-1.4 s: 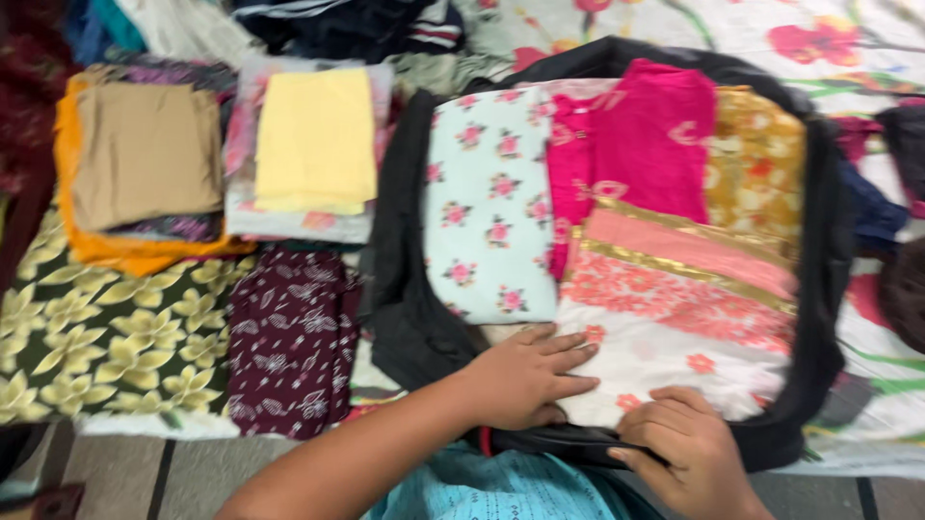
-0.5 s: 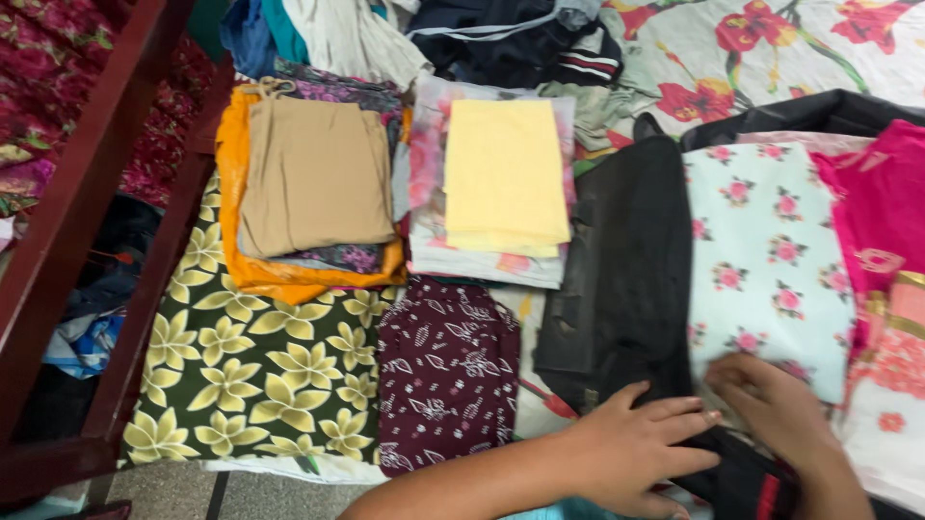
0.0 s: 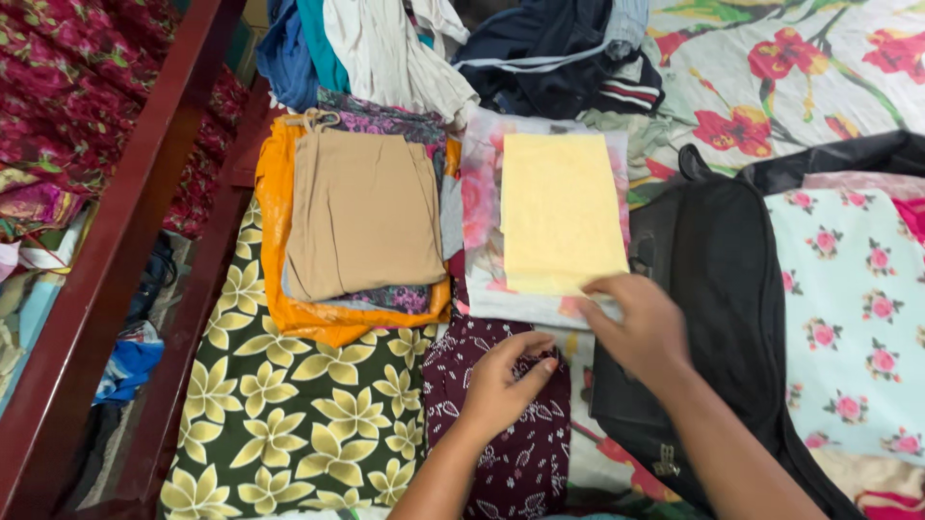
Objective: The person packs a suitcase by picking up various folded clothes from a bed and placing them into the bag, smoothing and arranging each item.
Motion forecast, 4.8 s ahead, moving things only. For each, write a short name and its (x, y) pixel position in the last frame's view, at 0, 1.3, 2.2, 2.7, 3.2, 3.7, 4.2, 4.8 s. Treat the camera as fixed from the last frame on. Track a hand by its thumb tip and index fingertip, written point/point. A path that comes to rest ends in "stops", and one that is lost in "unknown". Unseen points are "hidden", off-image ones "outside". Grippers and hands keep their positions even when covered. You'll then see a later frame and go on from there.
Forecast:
yellow cloth and sheer floral scarf bundle: (552, 217) (574, 210) outside (822, 418) (780, 437) (843, 443) (821, 451) (830, 438)
left hand: (552, 363)/(546, 336) (559, 314)/(549, 267) outside/(836, 499) outside outside outside outside outside
right hand: (585, 305)/(592, 289) (565, 218)/(563, 200) outside outside outside/(708, 502) (764, 501)/(730, 462) (723, 503)/(689, 468) outside

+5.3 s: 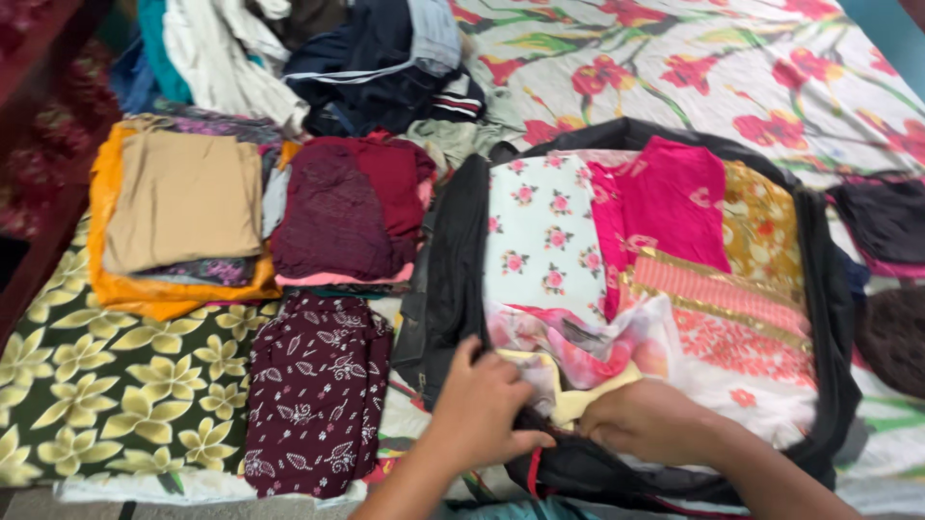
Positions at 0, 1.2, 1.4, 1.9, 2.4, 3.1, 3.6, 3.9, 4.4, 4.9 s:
yellow cloth and sheer floral scarf bundle: (581, 361) (619, 353) (619, 353) (619, 353) (619, 353) (619, 353) (619, 353) (619, 353) (619, 353) hidden
folded maroon garment: (351, 209) (351, 209) (351, 209) (359, 191) (360, 203) (378, 189) (447, 130) (559, 247) (856, 387) (583, 327)
left hand: (543, 444)/(519, 404) (330, 383)/(330, 355) (286, 373)/(292, 348) (255, 350)/(260, 331) (266, 353)/(272, 335) (285, 370)/(289, 350) (294, 375)/(300, 355) (330, 382)/(341, 359) (517, 432)/(521, 370) (480, 431)/(494, 399)
right hand: (600, 432)/(591, 429) (408, 310)/(411, 277) (345, 274)/(343, 235) (350, 234)/(363, 224) (352, 235)/(366, 221) (388, 198)/(393, 199) (481, 141)/(475, 115) (658, 253)/(654, 205) (801, 403)/(811, 345) (581, 441)/(560, 397)

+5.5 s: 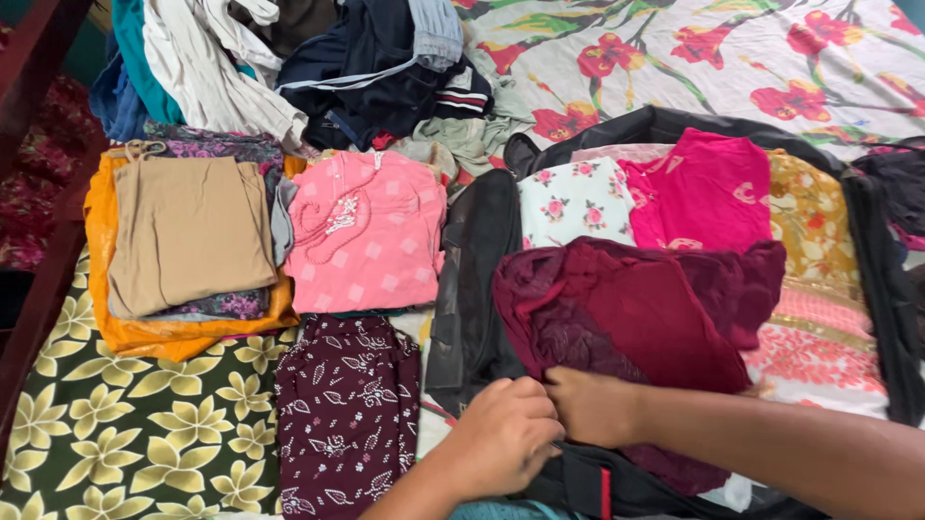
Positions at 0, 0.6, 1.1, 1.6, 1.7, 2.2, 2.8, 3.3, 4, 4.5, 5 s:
folded maroon garment: (629, 339) (659, 317) (668, 336) (653, 364) (653, 364) (630, 341) (631, 322) stops
left hand: (551, 459)/(554, 442) (545, 432)/(524, 400) (531, 381)/(521, 360) (617, 457)/(574, 421) (633, 479)/(595, 440) (650, 506)/(633, 477) (642, 420)/(606, 412) (622, 214)/(594, 165) (625, 224)/(591, 183) (553, 314)/(532, 257) (347, 364)/(342, 352)
right hand: (565, 443)/(558, 428) (580, 369)/(571, 348) (533, 373)/(517, 350) (584, 336)/(561, 305) (643, 344)/(624, 308) (671, 478)/(635, 425) (690, 393)/(678, 367) (596, 290)/(616, 228) (601, 284)/(628, 239) (633, 279)/(654, 228) (514, 318)/(530, 265)

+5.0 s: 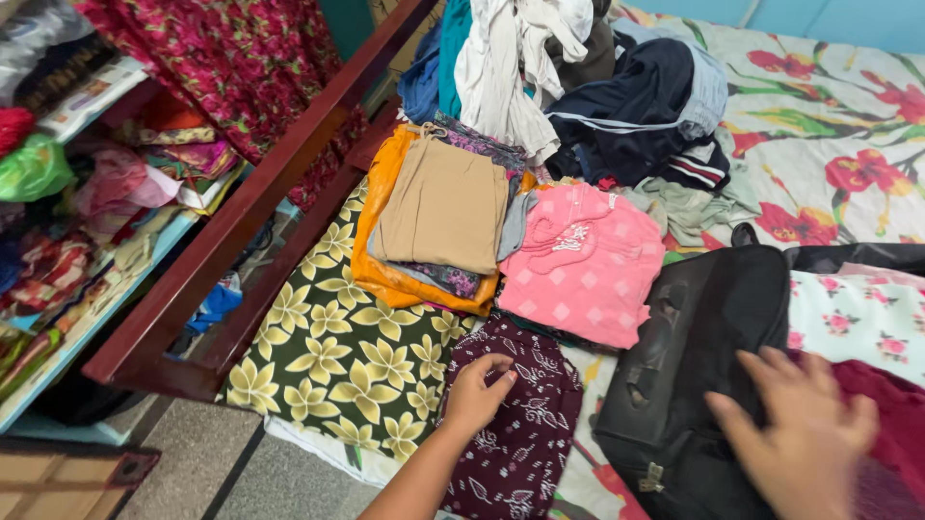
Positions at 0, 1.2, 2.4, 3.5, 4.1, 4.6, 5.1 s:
folded pink top with beads: (584, 261) (558, 298) (667, 410) outside outside outside outside
left hand: (513, 375)/(508, 361) (525, 310)/(544, 324) (577, 395)/(593, 375) outside/(883, 519) outside outside outside
right hand: (713, 407)/(749, 363) (546, 363)/(537, 343) outside/(765, 472) outside outside outside outside

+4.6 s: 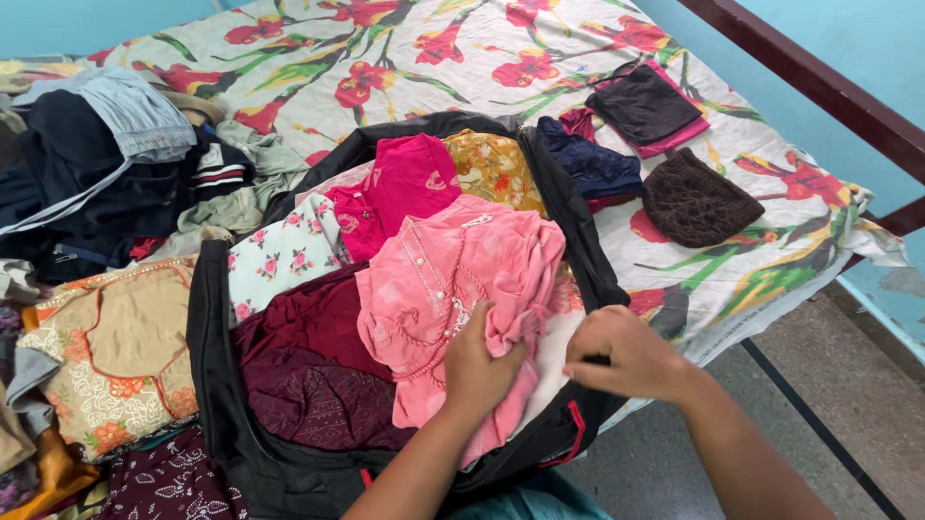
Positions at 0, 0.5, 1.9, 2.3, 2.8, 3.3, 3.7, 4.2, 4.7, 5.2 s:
folded pink top with beads: (460, 311) (508, 308) (510, 306) (513, 296) (497, 303) stops
left hand: (524, 341)/(499, 304) (588, 373)/(582, 318) (582, 295)/(597, 257) (595, 329)/(601, 276) (584, 248)/(583, 245) (495, 280)/(485, 230) (470, 292)/(456, 253) (279, 390)/(265, 356) (169, 465)/(160, 423) (124, 516)/(132, 486)
right hand: (571, 369)/(575, 362) (594, 423)/(604, 380) (612, 363)/(623, 326) (607, 326)/(625, 297) (591, 377)/(613, 361) (535, 384)/(565, 388) (549, 351)/(560, 349) (387, 355)/(389, 323) (345, 325)/(359, 260) (190, 423)/(163, 379)

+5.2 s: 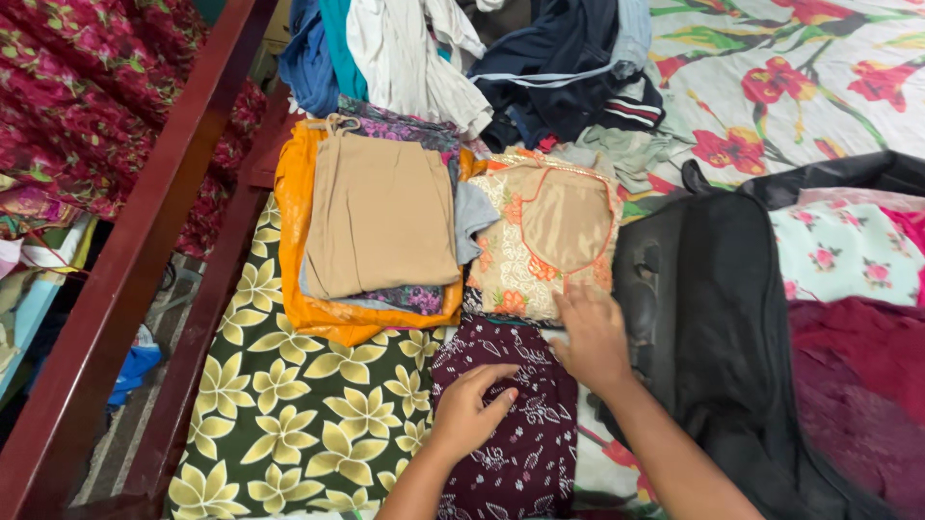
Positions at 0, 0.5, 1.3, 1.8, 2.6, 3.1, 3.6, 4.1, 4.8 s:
beige top with orange embroidery: (543, 235) (540, 211) (533, 347) (632, 385) outside outside outside outside outside
left hand: (513, 395)/(513, 369) (487, 342)/(489, 330) (501, 353)/(501, 317) (553, 411)/(546, 317) outside (911, 303)/(872, 232) outside outside outside
right hand: (554, 339)/(561, 290) (542, 276)/(544, 248) (585, 385)/(580, 352) (689, 384)/(617, 358) outside outside outside outside outside

